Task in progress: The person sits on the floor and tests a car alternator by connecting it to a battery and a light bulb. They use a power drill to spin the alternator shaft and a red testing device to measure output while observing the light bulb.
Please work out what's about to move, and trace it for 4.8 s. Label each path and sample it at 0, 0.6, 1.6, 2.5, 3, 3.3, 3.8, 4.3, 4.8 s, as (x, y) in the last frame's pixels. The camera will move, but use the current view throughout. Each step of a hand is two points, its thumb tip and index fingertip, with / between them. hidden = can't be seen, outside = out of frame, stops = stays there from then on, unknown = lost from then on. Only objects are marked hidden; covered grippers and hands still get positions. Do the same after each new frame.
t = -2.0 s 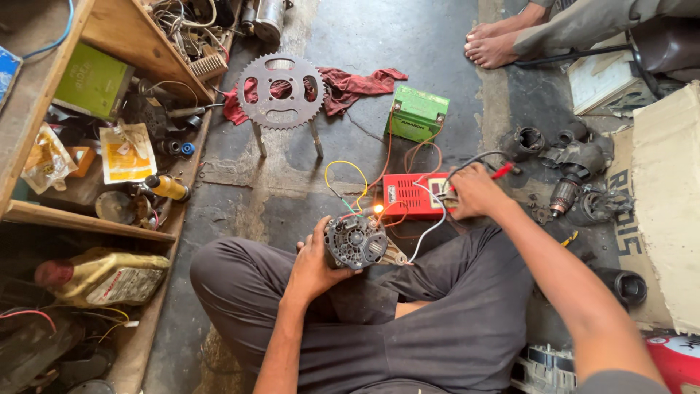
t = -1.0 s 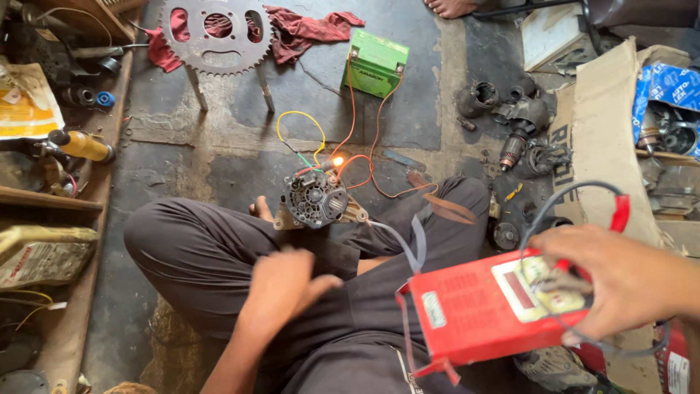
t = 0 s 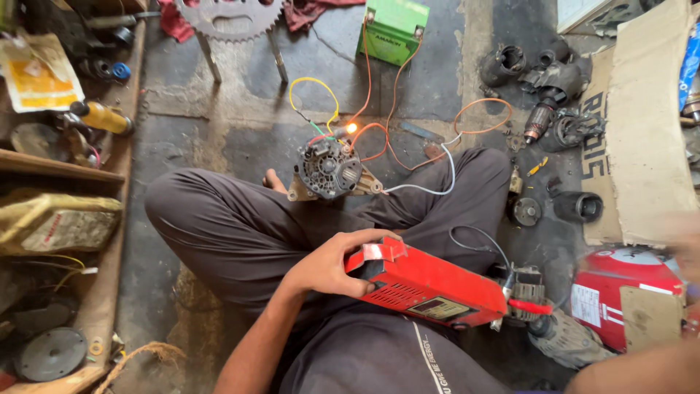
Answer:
red battery tester with clamp leads: (429, 287) (431, 288) (414, 282) (416, 281) (421, 283) (423, 282) (426, 267) (412, 260) (399, 254)
left hand: (369, 290)/(396, 243) (361, 304)/(401, 255) (371, 297)/(390, 249) (371, 297)/(390, 246) (373, 302)/(388, 248) (376, 295)/(384, 251) (360, 291)/(368, 232) (362, 283)/(366, 229) (340, 268)/(344, 220)
right hand: (521, 267)/(542, 264) (393, 219)/(384, 201) (427, 286)/(416, 260) (422, 290)/(423, 256) (417, 282)/(410, 244) (464, 238)/(466, 203) (540, 230)/(522, 222) (509, 256)/(482, 233) (651, 199)/(650, 186)

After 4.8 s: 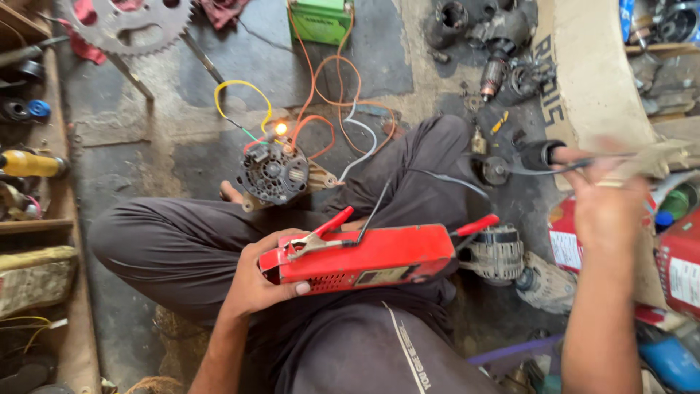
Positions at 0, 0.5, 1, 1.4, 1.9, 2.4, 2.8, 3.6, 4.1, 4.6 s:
red battery tester with clamp leads: (366, 259) (385, 273) (418, 233) (426, 224) (410, 215) (405, 213) (407, 214) (430, 68) outside (115, 14)
left hand: (309, 287)/(305, 235) (316, 287)/(319, 236) (353, 236)/(349, 211) (366, 220)/(385, 223) (356, 217)/(372, 211) (357, 209)/(378, 207) (360, 215)/(381, 214) (337, 193)/(323, 100) (66, 63)/(43, 33) (111, 80)/(92, 65)
right hand: (603, 154)/(600, 141) outside (524, 303)/(540, 244) (453, 272)/(443, 229) (444, 259)/(448, 221) (439, 254)/(439, 221) (436, 250)/(434, 215) (513, 189)/(537, 178) (439, 217)/(454, 196) (440, 211)/(454, 193)

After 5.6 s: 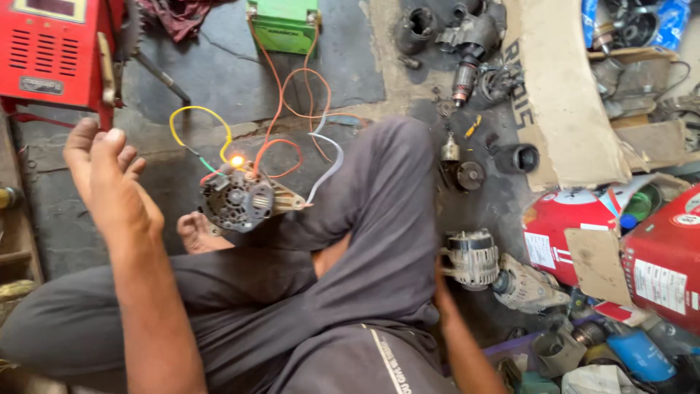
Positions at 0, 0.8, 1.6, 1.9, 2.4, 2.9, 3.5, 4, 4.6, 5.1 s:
car alternator with black rear cover: (238, 200) (254, 207) stops
metal pliers: hidden (459, 147) (329, 205) (304, 203) (297, 205) (305, 184) (290, 209) (304, 185) (292, 205) (303, 168)
left hand: (114, 141)/(91, 125) (264, 221)/(221, 168) (284, 238)/(236, 176) stops
right hand: (420, 234)/(422, 228) (453, 157)/(459, 162) (371, 251)/(342, 222) (344, 249)/(318, 211) (327, 258)/(310, 225) (362, 211)/(329, 192) (314, 271)/(301, 222) (363, 209)/(322, 187) (322, 261)/(304, 218) (366, 179)/(321, 165)

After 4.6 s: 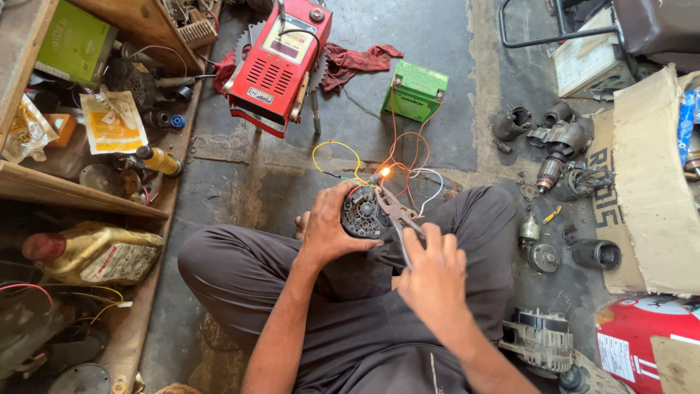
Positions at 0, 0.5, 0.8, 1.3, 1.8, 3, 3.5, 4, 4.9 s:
metal pliers: (398, 217) (412, 190) (406, 209) (410, 209) (409, 209) (433, 311) (429, 303) stops
left hand: (377, 242)/(356, 183) (377, 244)/(356, 183) (377, 243)/(354, 184) (376, 243)/(354, 184) (377, 243)/(354, 181) (377, 204)/(378, 190) (378, 203)/(374, 186) (377, 201)/(370, 183) (375, 203)/(377, 185)
right hand: (410, 271)/(406, 229) (463, 211)/(431, 190) (434, 255)/(420, 219) (443, 251)/(424, 218) (437, 253)/(423, 217) (465, 344)/(443, 313) (453, 330)/(440, 306) stops

